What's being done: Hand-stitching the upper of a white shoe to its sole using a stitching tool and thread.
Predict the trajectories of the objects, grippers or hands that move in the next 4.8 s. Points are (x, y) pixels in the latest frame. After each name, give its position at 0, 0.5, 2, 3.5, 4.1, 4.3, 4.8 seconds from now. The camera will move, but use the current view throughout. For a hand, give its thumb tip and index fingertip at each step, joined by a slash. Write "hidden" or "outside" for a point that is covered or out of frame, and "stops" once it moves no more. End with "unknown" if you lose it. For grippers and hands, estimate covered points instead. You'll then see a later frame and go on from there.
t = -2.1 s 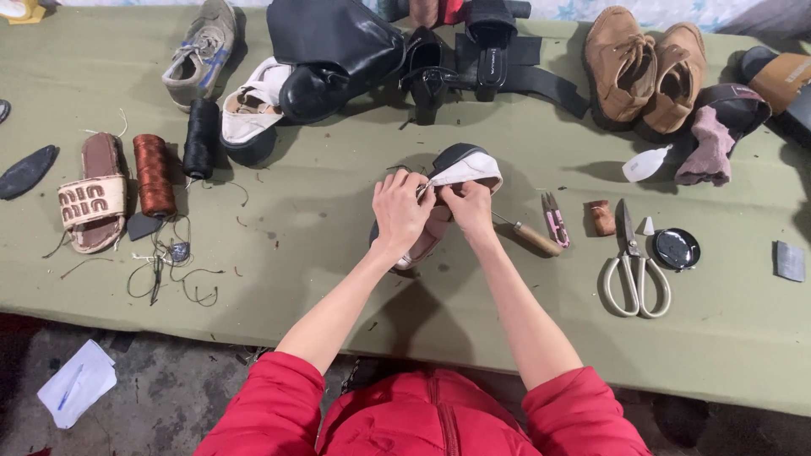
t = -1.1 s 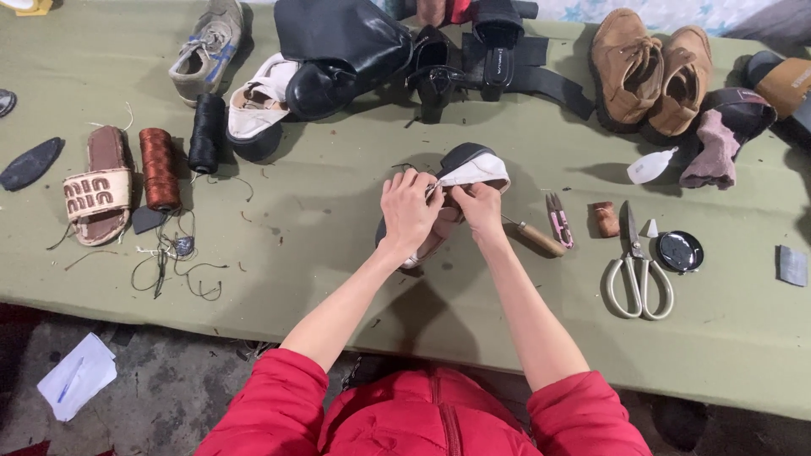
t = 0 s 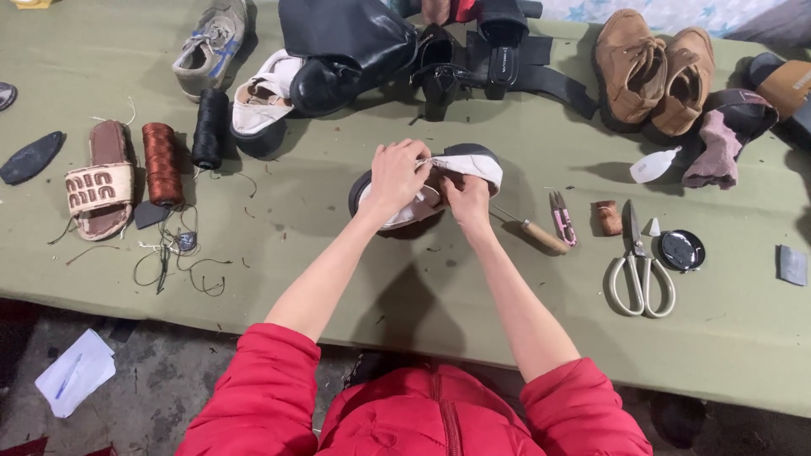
thin black stitching thread: (436, 170) (439, 178) (423, 164) stops
left hand: (428, 165)/(426, 163) (420, 167)/(428, 167) (415, 159)/(414, 160) stops
right hand: (438, 178)/(441, 180) (453, 177)/(460, 172) (431, 173)/(431, 171) (425, 166)/(424, 166) stops

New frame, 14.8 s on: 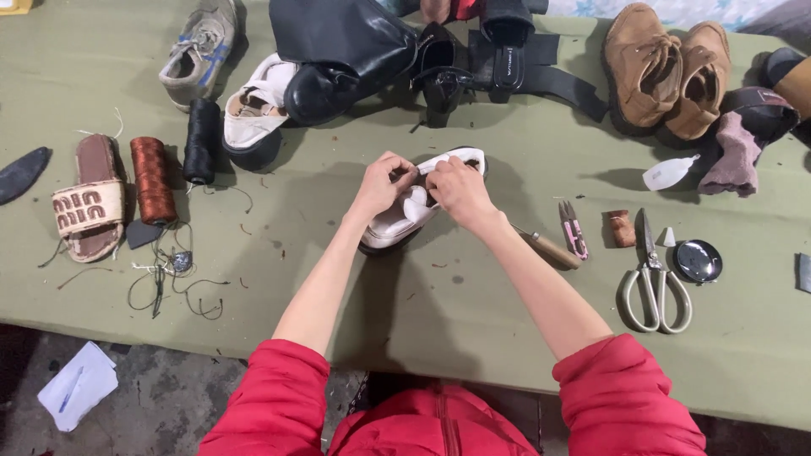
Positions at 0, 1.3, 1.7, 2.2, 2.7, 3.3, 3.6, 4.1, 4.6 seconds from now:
right hand: (431, 192)/(434, 190) (448, 170)/(446, 178) (427, 175)/(425, 175) (422, 173)/(421, 170) stops

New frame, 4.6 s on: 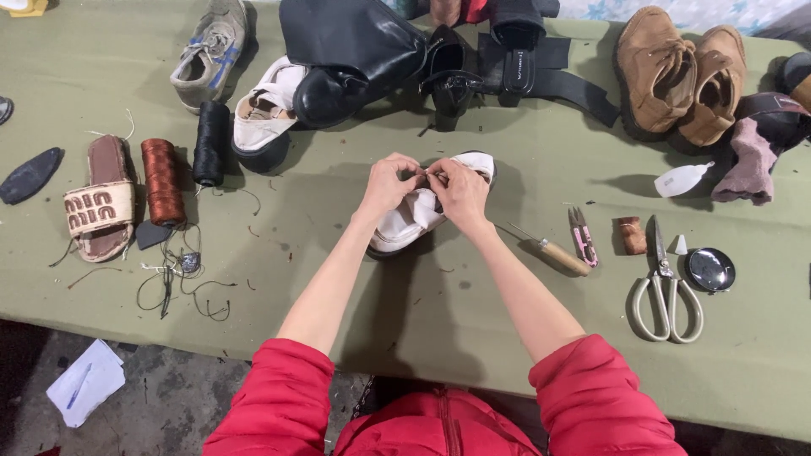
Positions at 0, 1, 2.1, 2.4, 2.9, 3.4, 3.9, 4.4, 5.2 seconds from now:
right hand: (432, 177)/(432, 173) (435, 184)/(431, 176) (445, 183)/(440, 175) (446, 184)/(444, 182) (448, 180)/(442, 179) (457, 180)/(453, 184) (449, 181)/(445, 183) (441, 183)/(440, 181) (432, 178)/(432, 176)

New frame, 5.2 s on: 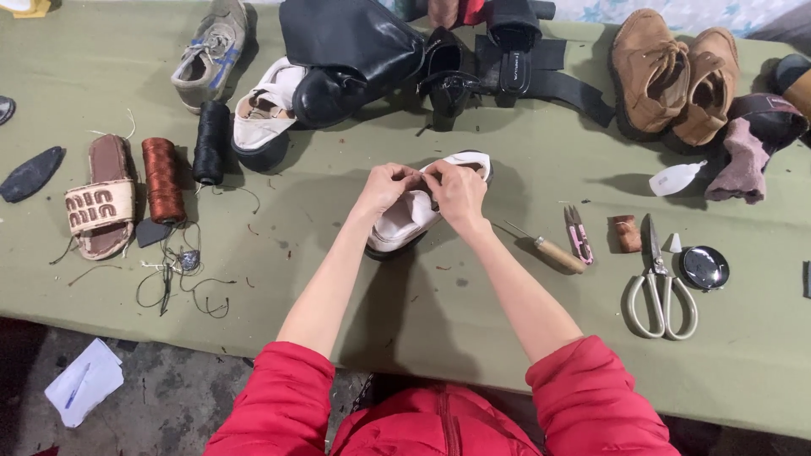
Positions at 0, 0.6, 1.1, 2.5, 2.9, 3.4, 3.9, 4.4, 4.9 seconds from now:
white shoe with black sole: (424, 204) (424, 203) (424, 203) (423, 204) (425, 206) (423, 205) (425, 205) (441, 223) (450, 229)
thin black stitching thread: (422, 175) (422, 175) (420, 172) (420, 173) (422, 171) (440, 176) (423, 183) stops
left hand: (420, 180)/(421, 176) (418, 180)/(420, 175) (411, 175)/(421, 174) (413, 177)/(416, 174) (416, 178)/(419, 173) (418, 182)/(420, 175) (419, 184)/(423, 178) (401, 202)/(412, 179) (418, 190)/(409, 198)
right hand: (429, 177)/(429, 175) (430, 177)/(429, 177) (424, 176)/(427, 174) (423, 181)/(423, 174) (427, 178)/(425, 174) (461, 184)/(463, 185) (428, 191)/(432, 190) (459, 217)/(461, 214) (471, 220)/(471, 217)

